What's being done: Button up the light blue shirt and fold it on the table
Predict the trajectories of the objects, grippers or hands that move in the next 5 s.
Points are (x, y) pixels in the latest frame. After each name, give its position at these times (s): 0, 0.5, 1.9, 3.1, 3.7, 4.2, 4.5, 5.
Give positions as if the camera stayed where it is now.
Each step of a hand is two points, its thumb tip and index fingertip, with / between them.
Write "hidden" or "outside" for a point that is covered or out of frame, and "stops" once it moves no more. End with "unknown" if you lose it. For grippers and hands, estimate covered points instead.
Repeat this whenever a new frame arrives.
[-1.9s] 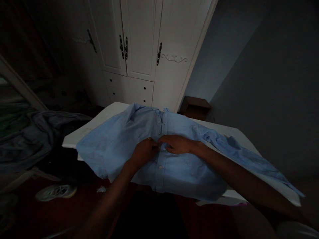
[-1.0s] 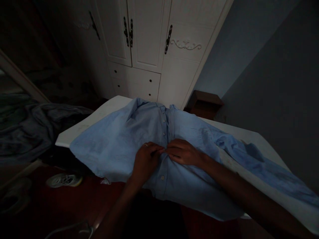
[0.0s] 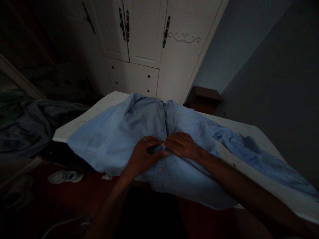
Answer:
left hand: (167, 152)/(165, 145) (162, 148)/(164, 145) (161, 148)/(163, 144) (161, 148)/(161, 139) (160, 145)/(156, 136) (158, 146)/(156, 142) (158, 147)/(154, 142) (150, 156)/(144, 141)
right hand: (167, 145)/(166, 146) (166, 144)/(164, 146) (163, 148)/(162, 149) (163, 148)/(164, 149) (164, 148)/(165, 149) (166, 145)/(167, 146) (165, 147)/(165, 146) (182, 156)/(177, 141)

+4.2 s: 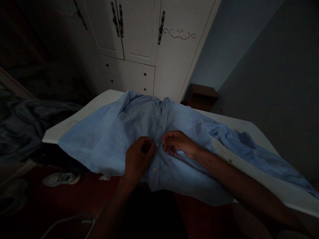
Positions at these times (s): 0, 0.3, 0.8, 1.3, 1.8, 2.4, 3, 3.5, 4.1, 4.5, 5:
light blue button-up shirt: (159, 135) (159, 135) (157, 135) (158, 134) (158, 132) (158, 132) (158, 131) (158, 131) (159, 130) stops
left hand: (154, 145)/(152, 141) (154, 146)/(150, 140) (146, 155)/(139, 140) (155, 130)/(157, 131) (155, 129)/(158, 131) (157, 128)/(161, 131) (157, 126)/(161, 127) (160, 134)/(162, 124) (158, 129)/(160, 125) stops
right hand: (162, 144)/(163, 144) (161, 145)/(161, 144) (178, 154)/(173, 139) (170, 133)/(161, 125) (163, 129)/(154, 127) (164, 131)/(159, 131) (161, 129)/(159, 131) (162, 130)/(160, 129) (164, 126)/(160, 128) (163, 126)/(163, 125) (161, 126)/(161, 129)

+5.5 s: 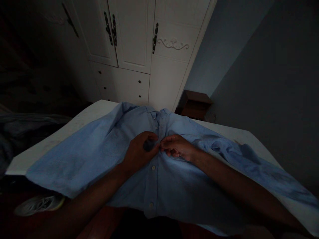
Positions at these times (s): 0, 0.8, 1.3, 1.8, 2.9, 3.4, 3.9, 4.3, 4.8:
right hand: (160, 146)/(160, 148) (159, 148)/(160, 148) (158, 145)/(160, 143) (180, 157)/(178, 143) stops

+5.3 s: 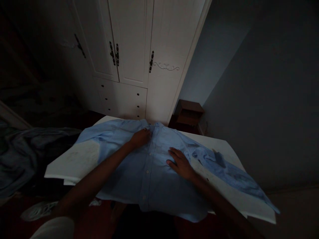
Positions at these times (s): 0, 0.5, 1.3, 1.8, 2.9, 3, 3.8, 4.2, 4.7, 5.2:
left hand: (149, 137)/(150, 137) (148, 144)/(151, 142) (150, 140)/(150, 141) (149, 139)/(152, 141) (149, 143)/(153, 142) (149, 143)/(153, 142) (150, 142)/(152, 143) stops
right hand: (168, 161)/(167, 152) (156, 143)/(148, 135) (157, 142)/(155, 142) (151, 142)/(150, 143) (152, 141)/(151, 142) (153, 141)/(151, 143) (152, 142)/(151, 143) stops

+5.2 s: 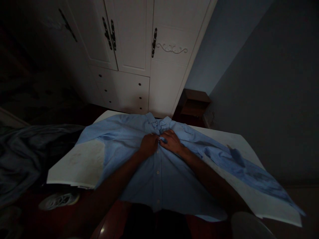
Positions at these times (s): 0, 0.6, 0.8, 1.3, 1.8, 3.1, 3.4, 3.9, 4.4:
left hand: (158, 138)/(158, 141) (159, 143)/(159, 141) (158, 141)/(160, 140) (158, 139)/(159, 140) (158, 139)/(159, 142) (157, 137)/(156, 140) (157, 138)/(156, 140) (155, 139)/(154, 136) (116, 165)/(112, 155)
right hand: (160, 141)/(159, 139) (160, 140)/(159, 140) (161, 138)/(161, 134) (160, 142)/(159, 142) (160, 139)/(160, 140) (161, 140)/(160, 141) (158, 140)/(160, 141) (164, 144)/(164, 137) (193, 157)/(192, 144)

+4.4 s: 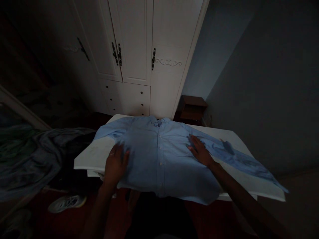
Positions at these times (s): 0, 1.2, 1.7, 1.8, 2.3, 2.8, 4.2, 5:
light blue button-up shirt: (160, 151) (163, 157) (159, 160) (159, 159) (159, 158) (158, 157) (160, 157) (160, 157)
left hand: (128, 153)/(123, 146) (103, 193)/(101, 196) (107, 199)/(103, 204) (106, 198)/(101, 205) (112, 178)/(108, 173) (154, 123)/(158, 121) (157, 131)/(159, 132) (158, 129)/(160, 130)
right hand: (189, 148)/(189, 138) (215, 175)/(220, 180) (214, 204)/(215, 204) (214, 206)/(215, 207) (199, 161)/(199, 163) (164, 126)/(157, 121) (161, 130)/(160, 131) (161, 130)/(160, 131)

